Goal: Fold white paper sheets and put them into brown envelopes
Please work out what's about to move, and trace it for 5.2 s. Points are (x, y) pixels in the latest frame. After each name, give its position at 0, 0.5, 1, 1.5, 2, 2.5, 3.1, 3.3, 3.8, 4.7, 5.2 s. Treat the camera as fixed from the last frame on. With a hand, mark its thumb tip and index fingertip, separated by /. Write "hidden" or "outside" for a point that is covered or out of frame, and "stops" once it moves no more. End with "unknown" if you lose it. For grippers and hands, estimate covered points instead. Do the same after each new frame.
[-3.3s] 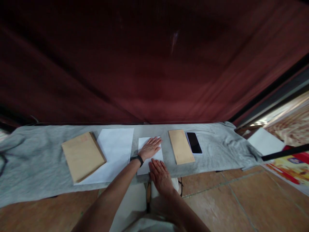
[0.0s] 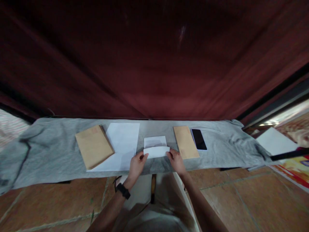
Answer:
left hand: (148, 154)/(147, 158) (146, 148)/(146, 150) (147, 146)/(146, 147) (146, 144)/(145, 145) (146, 143)/(145, 144) (146, 142)/(144, 142) (147, 142)/(145, 143) (147, 142)/(145, 142) (146, 142)/(143, 142) (155, 148)/(154, 140) (156, 148)/(156, 140)
right hand: (167, 153)/(166, 155) (167, 148)/(167, 149) (167, 146)/(167, 147) (166, 144)/(168, 145) (166, 143)/(168, 142) (166, 142)/(168, 143) (158, 147)/(159, 139) (157, 147)/(158, 139) (156, 147)/(158, 139) (159, 147)/(158, 140) (164, 146)/(165, 139)

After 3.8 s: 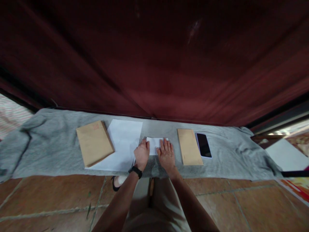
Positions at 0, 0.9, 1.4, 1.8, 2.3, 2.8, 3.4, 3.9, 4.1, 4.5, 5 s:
folded white paper sheet: (157, 146) (157, 146) (158, 146) (157, 145) (157, 146) (157, 146) (158, 147) (163, 147) stops
left hand: (147, 143)/(145, 143) (157, 150)/(156, 142) (158, 150)/(158, 142) (156, 151)/(156, 141) (159, 166)/(159, 155) (158, 166)/(157, 155) (159, 168)/(158, 156) (167, 170)/(165, 157) stops
right hand: (158, 150)/(161, 141) (161, 150)/(161, 141) (166, 149)/(167, 141) (162, 152)/(163, 144) (163, 152)/(163, 144) (164, 143)/(163, 137) (166, 140)/(164, 141) (171, 147)/(170, 149) (171, 150)/(171, 151) (173, 151)/(172, 148) (158, 153)/(154, 149)

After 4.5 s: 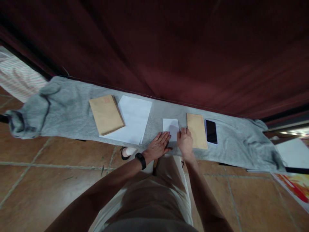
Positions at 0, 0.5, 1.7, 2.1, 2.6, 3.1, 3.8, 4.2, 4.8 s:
left hand: (171, 150)/(171, 137) (171, 150)/(170, 138) (168, 147)/(170, 136) (170, 137)/(170, 127) (167, 133)/(165, 123) (164, 131)/(165, 123) (167, 142)/(175, 137) (163, 146)/(168, 144) (164, 139)/(170, 139)
right hand: (179, 132)/(179, 130) (164, 132)/(161, 128) (173, 138)/(173, 131) (173, 145)/(174, 137) (172, 145)/(175, 137) (173, 145)/(175, 137) (180, 133)/(175, 134) (175, 141)/(171, 143) (185, 134)/(182, 130)

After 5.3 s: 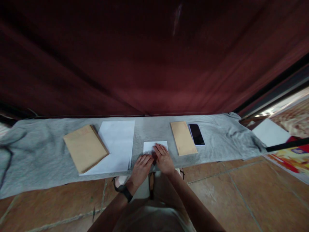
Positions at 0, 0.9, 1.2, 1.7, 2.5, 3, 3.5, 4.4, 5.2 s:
folded white paper sheet: (155, 149) (157, 159) (156, 160) (146, 154) (146, 155) (146, 156) (149, 156) stops
brown envelope: (85, 148) (85, 148) (85, 148) (85, 148) (77, 150) (97, 145) (121, 148) (139, 155) (144, 161)
left hand: (150, 163)/(154, 161) (152, 156)/(147, 145) (148, 157)/(149, 146) (143, 159)/(141, 149) (75, 157)/(66, 163) (107, 153)/(106, 154) (128, 157)/(122, 152) (139, 169)/(136, 149) (141, 173)/(138, 150)
right hand: (157, 155)/(153, 147) (163, 156)/(164, 147) (151, 154)/(150, 146) (156, 156)/(156, 146) unknown

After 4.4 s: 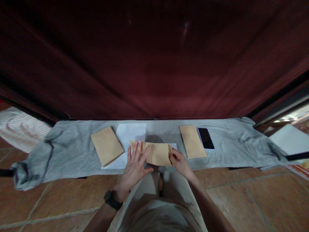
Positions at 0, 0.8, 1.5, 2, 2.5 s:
brown envelope: (151, 153) (156, 159) (157, 159) (164, 169) (171, 180)
left hand: (151, 166)/(149, 147) (153, 170)/(151, 149) (150, 166)/(151, 152) (157, 175)/(164, 161) (162, 183)/(174, 174)
right hand: (168, 155)/(167, 158) (171, 160)/(168, 162) (178, 158)/(175, 152) (178, 178)/(173, 179) unknown

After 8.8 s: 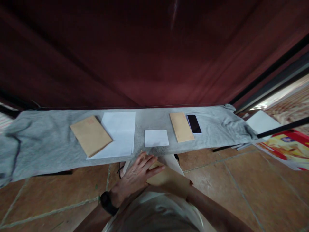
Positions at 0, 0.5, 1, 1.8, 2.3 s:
brown envelope: (163, 176) (153, 169) (147, 163) (132, 152) (119, 152)
left hand: (149, 178)/(163, 167) (148, 176)/(161, 166) (148, 171)/(157, 159) (137, 161)/(131, 142) (128, 154)/(125, 138)

